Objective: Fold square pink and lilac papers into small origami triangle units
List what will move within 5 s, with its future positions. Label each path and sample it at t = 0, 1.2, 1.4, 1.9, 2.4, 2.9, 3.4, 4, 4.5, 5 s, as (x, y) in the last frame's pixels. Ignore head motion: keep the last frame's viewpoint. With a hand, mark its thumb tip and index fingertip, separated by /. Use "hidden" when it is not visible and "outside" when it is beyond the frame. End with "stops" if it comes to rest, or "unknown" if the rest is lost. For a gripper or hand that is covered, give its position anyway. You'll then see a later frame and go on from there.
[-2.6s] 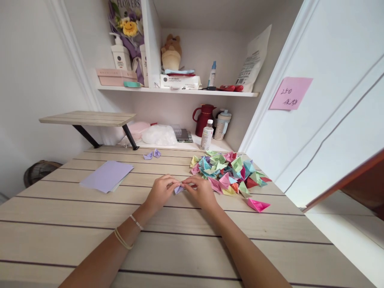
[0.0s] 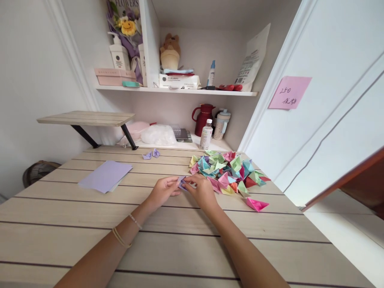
left hand: (181, 184)/(184, 180) (183, 185)/(186, 182) (183, 185)/(186, 182) (182, 187)/(183, 182) (182, 188)/(182, 182) (183, 190)/(184, 184) (183, 192)/(185, 183) (182, 189)/(180, 186) (180, 183)/(179, 181) (180, 185)/(178, 183)
right hand: (185, 185)/(183, 183) (185, 187)/(185, 188) (185, 186)/(187, 189) (185, 185)/(184, 192) (185, 186)/(182, 190) (184, 189)/(182, 191) (187, 186)/(185, 189) (184, 190)/(178, 191) (180, 188)/(183, 179) (182, 188)/(181, 185)

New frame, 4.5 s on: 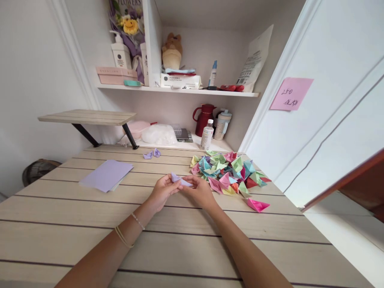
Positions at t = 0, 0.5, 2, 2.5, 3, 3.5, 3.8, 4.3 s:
small lilac origami boat: (180, 181) (181, 183) (188, 166) (181, 171) (172, 160) (164, 150) stops
lilac paper sheet: (108, 174) (108, 174) (108, 174) (107, 173) (131, 158) (174, 172) (173, 177) (181, 200)
left hand: (181, 182)/(180, 180) (182, 185)/(180, 183) (162, 169)/(161, 162) (126, 175)/(121, 176) (135, 166)/(135, 165) (161, 171)/(160, 171) (161, 174)/(162, 170) (167, 175)/(173, 173)
right hand: (181, 188)/(184, 179) (183, 188)/(182, 185) (200, 176)/(195, 173) (189, 175)/(187, 173) (173, 184)/(174, 169) (186, 174)/(186, 172) (194, 175)/(191, 173) (177, 194)/(175, 181)

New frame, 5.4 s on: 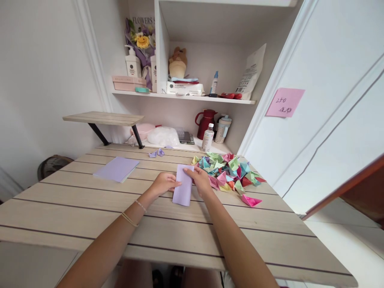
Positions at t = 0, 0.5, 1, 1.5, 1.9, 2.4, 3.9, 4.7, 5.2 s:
lilac paper sheet: (183, 185) (183, 184) (183, 184) (183, 184) (183, 182) (181, 179) (183, 179) (180, 172) (179, 171)
left hand: (183, 184)/(178, 185) (183, 183)/(179, 183) (183, 183)/(179, 183) (183, 183)/(180, 182) (182, 181)/(179, 181) (180, 178)/(176, 178) (182, 179)/(178, 180) (177, 174)/(174, 174) (177, 173)/(174, 173)
right hand: (186, 171)/(186, 169) (188, 170)/(189, 169) (189, 169)/(188, 169) (189, 169)/(188, 169) (187, 170)/(187, 169) (185, 175)/(185, 171) (190, 167)/(190, 172) (186, 170)/(184, 178) (186, 171)/(185, 174)

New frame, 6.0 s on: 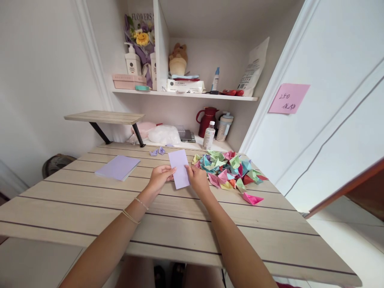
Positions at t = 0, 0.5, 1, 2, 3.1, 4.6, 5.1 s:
lilac paper sheet: (179, 169) (176, 166) (184, 168) (183, 168) (184, 168) (187, 166) (188, 165)
left hand: (178, 170)/(175, 170) (174, 172)/(174, 172) (177, 175)/(177, 175) (184, 184)/(182, 182) (184, 181)/(182, 183) stops
right hand: (187, 167)/(187, 177) (189, 174)/(188, 164) (184, 177)/(184, 179) (185, 176)/(186, 174) (186, 177)/(185, 171) (191, 173)/(194, 167) (195, 170)/(195, 170)

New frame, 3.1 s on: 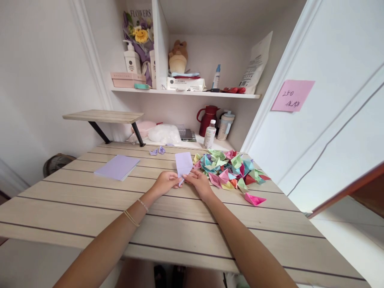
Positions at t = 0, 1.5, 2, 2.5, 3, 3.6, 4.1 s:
lilac paper sheet: (184, 167) (187, 166) (188, 164) (176, 175) (178, 176) (182, 170) (183, 172)
left hand: (184, 181)/(183, 183) (187, 185)/(184, 187) (185, 183)/(183, 186) (172, 165)/(179, 166) (176, 180)/(180, 168) (176, 180)/(182, 168) (182, 180)/(182, 168)
right hand: (186, 177)/(185, 171) (192, 173)/(194, 167) (195, 170)/(195, 170) (189, 180)/(186, 178) (187, 184)/(185, 180) (191, 176)/(191, 177) (188, 178)/(193, 171)

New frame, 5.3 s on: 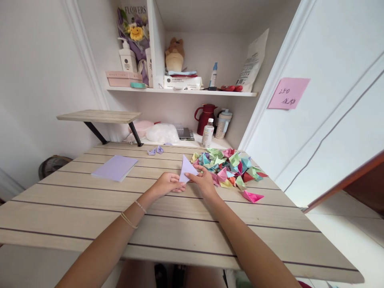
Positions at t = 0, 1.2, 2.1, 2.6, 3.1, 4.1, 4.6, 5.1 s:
lilac paper sheet: (187, 170) (185, 169) (178, 179) (182, 178) (182, 180) (184, 180) (185, 181) (185, 183)
left hand: (185, 185)/(184, 185) (184, 184)/(182, 183) (183, 180)/(183, 178) (183, 177)/(186, 175) (184, 184)/(184, 173) (183, 182)/(182, 174) (183, 182)/(184, 175) (182, 176)/(184, 174)
right hand: (188, 175)/(195, 168) (190, 174)/(195, 168) (185, 179)/(186, 184) (187, 175)/(188, 172) (184, 178)/(184, 172) stops

